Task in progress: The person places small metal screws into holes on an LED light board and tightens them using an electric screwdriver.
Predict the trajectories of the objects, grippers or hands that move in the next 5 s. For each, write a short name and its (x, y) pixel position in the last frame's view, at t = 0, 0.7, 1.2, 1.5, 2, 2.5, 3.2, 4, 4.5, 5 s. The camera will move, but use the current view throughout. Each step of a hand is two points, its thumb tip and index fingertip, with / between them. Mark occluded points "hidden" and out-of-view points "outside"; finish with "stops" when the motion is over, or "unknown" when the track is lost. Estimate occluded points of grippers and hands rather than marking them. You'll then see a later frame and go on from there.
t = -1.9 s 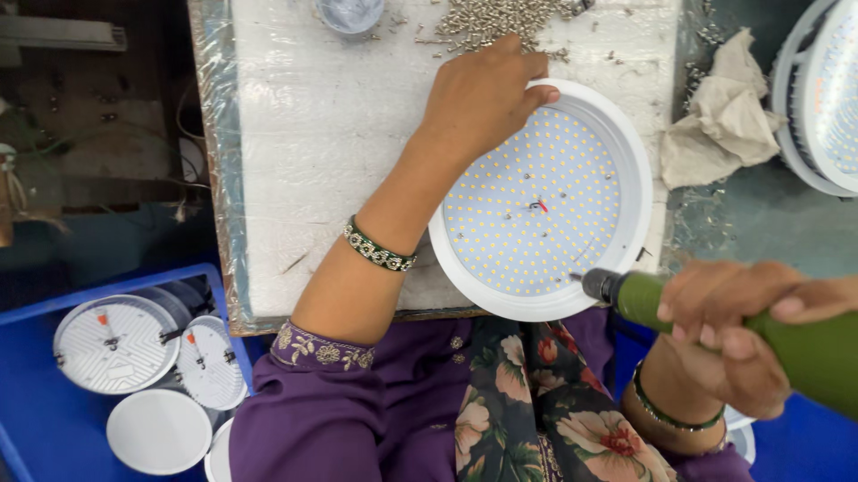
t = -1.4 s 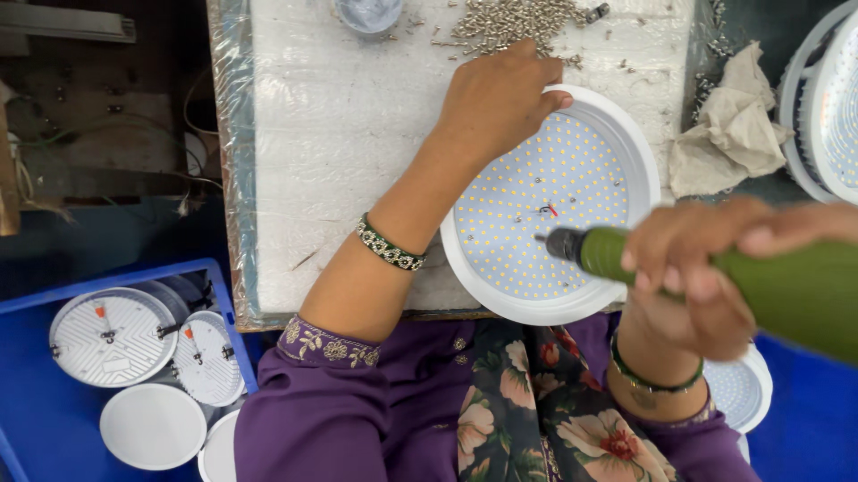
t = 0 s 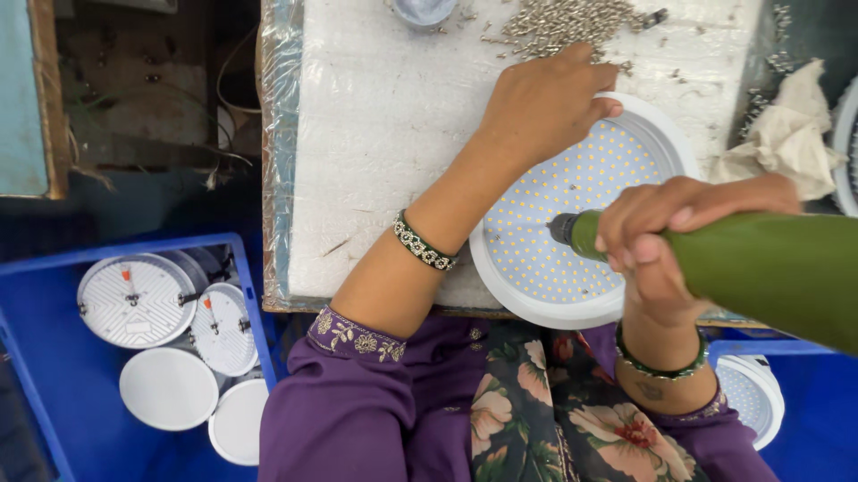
green electric screwdriver: (737, 261) outside outside outside outside outside stops
round white LED light: (585, 210) (598, 210) (595, 207) (608, 208) (720, 199) outside outside stops
round white LED light: outside outside outside outside outside outside outside outside (820, 187) (611, 201)
left hand: (616, 109)/(605, 88) (623, 101)/(606, 79) (617, 94)/(599, 75) (632, 82)/(616, 62) (644, 38)/(629, 64) (642, 61)/(629, 52) (656, 71)/(647, 44) (618, 91)/(632, 60) (600, 69)/(607, 55) (640, 55)/(641, 34)
right hand: (645, 226)/(698, 211) outside outside (636, 321)/(735, 249) (751, 283)/(807, 267) outside outside outside outside (641, 290)/(678, 260)

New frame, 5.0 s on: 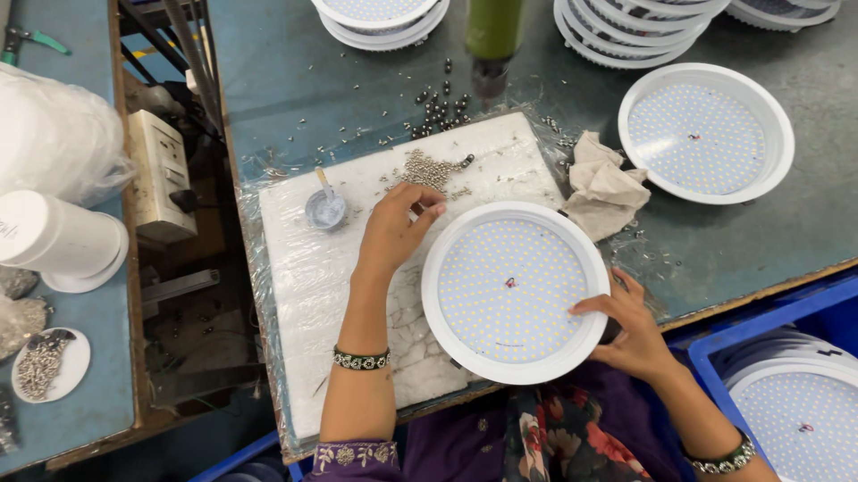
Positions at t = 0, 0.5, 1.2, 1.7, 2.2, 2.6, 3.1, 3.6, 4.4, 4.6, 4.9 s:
round white LED light: (515, 292) (501, 293) (509, 271) (512, 273) (513, 280) stops
left hand: (442, 210)/(440, 201) (445, 238)/(437, 226) (479, 236)/(445, 224) (473, 230)/(445, 223) (467, 216)/(455, 222) (468, 216)/(455, 220) (494, 260)/(482, 209) (523, 345)/(549, 273) (566, 320)/(542, 249) (568, 323)/(542, 250) (562, 332)/(542, 256)
right hand: (573, 350)/(580, 314) (590, 358)/(577, 278) (539, 335)/(537, 266) (547, 319)/(548, 264) (607, 326)/(594, 298) (623, 274)/(593, 280) (599, 269)/(579, 270) (587, 274)/(564, 271) stops

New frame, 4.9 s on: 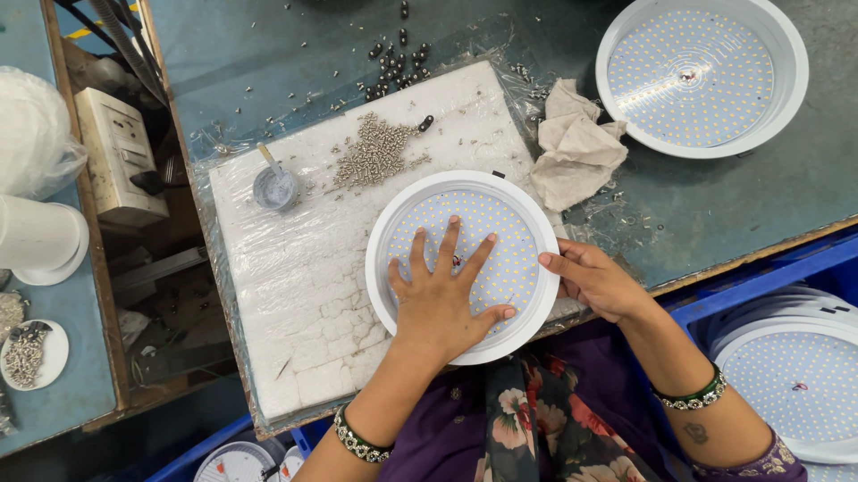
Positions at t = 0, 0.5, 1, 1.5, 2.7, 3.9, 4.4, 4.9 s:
green electric screwdriver: (237, 14) (237, 14) (237, 14) hidden (267, 57) (633, 236) (639, 184) (584, 179)
pinch of small metal screws: hidden hidden hidden (374, 184) (407, 224) (409, 246) stops
left hand: (514, 317)/(493, 240) (474, 274)/(454, 216) (386, 173)/(397, 157) (394, 187)/(397, 178) (409, 221)/(411, 222) (409, 226)/(406, 221) (515, 250)/(523, 223) (521, 255)/(522, 211)
right hand: (544, 255)/(525, 252) (555, 258)/(539, 246) (574, 266)/(565, 255) (581, 258)/(573, 251) (425, 56)/(433, 22) (588, 228)/(618, 185) (573, 208)/(607, 159) (579, 190)/(614, 149)

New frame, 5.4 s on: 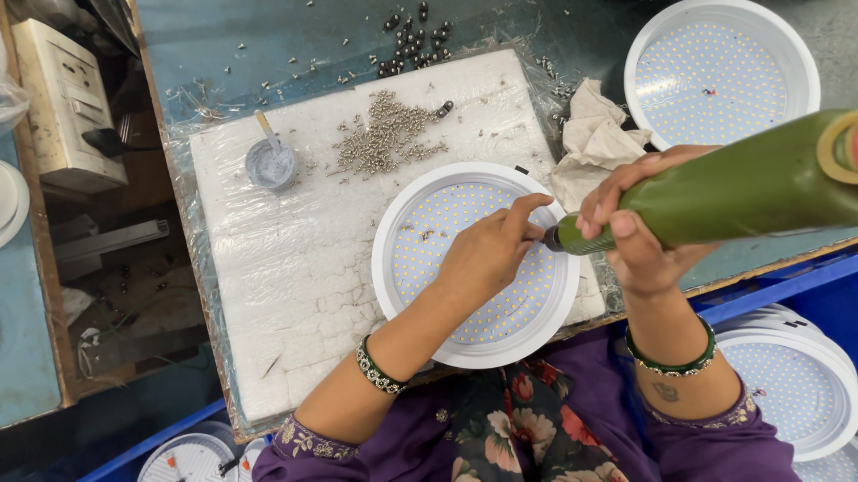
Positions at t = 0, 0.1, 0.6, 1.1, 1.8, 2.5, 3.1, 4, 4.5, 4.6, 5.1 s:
green electric screwdriver: (731, 190) (728, 191) (709, 168) (706, 158) (703, 185) (693, 177) (671, 183) (617, 174) (617, 169) (621, 163) (623, 170)
left hand: (531, 245)/(546, 197) (527, 246)/(544, 198) (533, 257)/(537, 199) (532, 254)/(533, 194) (424, 234)/(424, 226) (491, 265)/(477, 232) (497, 250)/(484, 211) (492, 256)/(489, 205) (490, 256)/(487, 207) (490, 259)/(486, 209) (501, 267)/(493, 214)
right hand: (614, 208)/(653, 168) (614, 208)/(652, 169) (598, 197)/(626, 165) (598, 193)/(627, 160) (609, 210)/(636, 168) (606, 211)/(629, 161) (571, 208)/(607, 165) (526, 201)/(550, 167) stops

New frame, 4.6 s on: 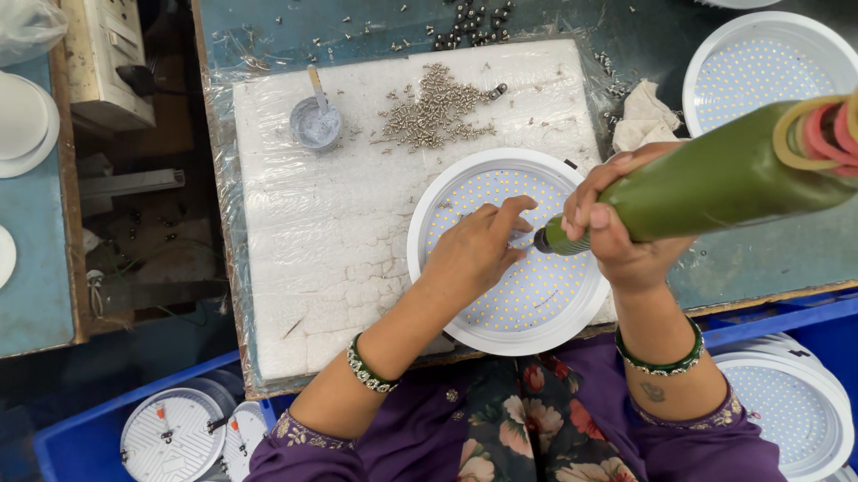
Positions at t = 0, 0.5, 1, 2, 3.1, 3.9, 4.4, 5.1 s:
green electric screwdriver: (704, 181) (705, 188) (702, 180) (688, 167) (685, 176) (688, 182) (679, 177) (736, 161)
left hand: (522, 257)/(528, 206) (532, 267)/(535, 211) (532, 265)/(533, 209) (547, 376)/(535, 285) (486, 346)/(502, 307) stops
right hand: (588, 201)/(622, 171) (587, 204)/(620, 175) (583, 198)/(616, 171) (574, 203)/(610, 166) (566, 202)/(606, 169) (571, 211)/(611, 172) (574, 210)/(608, 175) (622, 199)/(656, 159)

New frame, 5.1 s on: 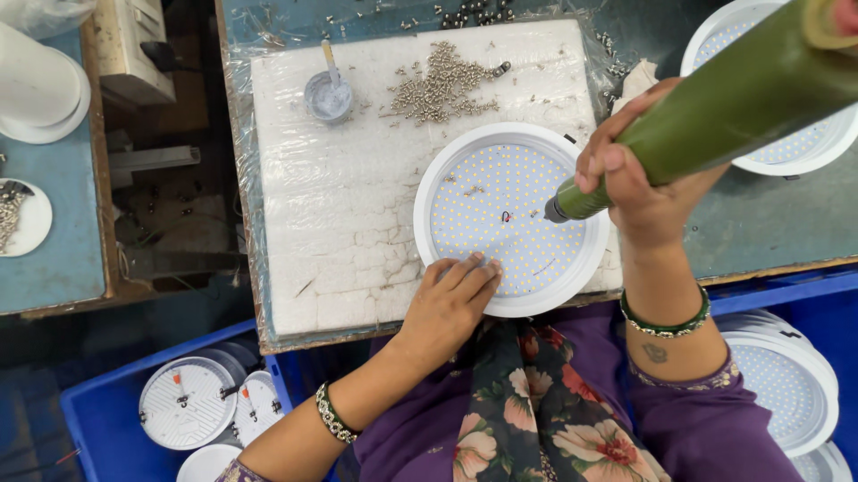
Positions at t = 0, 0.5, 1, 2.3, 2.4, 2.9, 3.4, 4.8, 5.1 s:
green electric screwdriver: (711, 107) (716, 131) (723, 138) (663, 105) (658, 99) (639, 83) (639, 79) (615, 92) (591, 74)
left hand: (480, 302)/(497, 271) (454, 220)/(453, 202) (483, 220)/(478, 212) (505, 199)/(510, 157) (504, 199)/(510, 158) (500, 191)/(500, 151) (501, 192)/(501, 152) (517, 270)/(495, 212) (515, 270)/(496, 212)
right hand: (607, 148)/(639, 111) (613, 164)/(642, 135) (609, 177)/(639, 138) (561, 124)/(594, 100) (560, 122)/(593, 99) (540, 111)/(568, 94) (540, 109)/(569, 93) (527, 118)/(559, 88) (519, 118)/(541, 81)

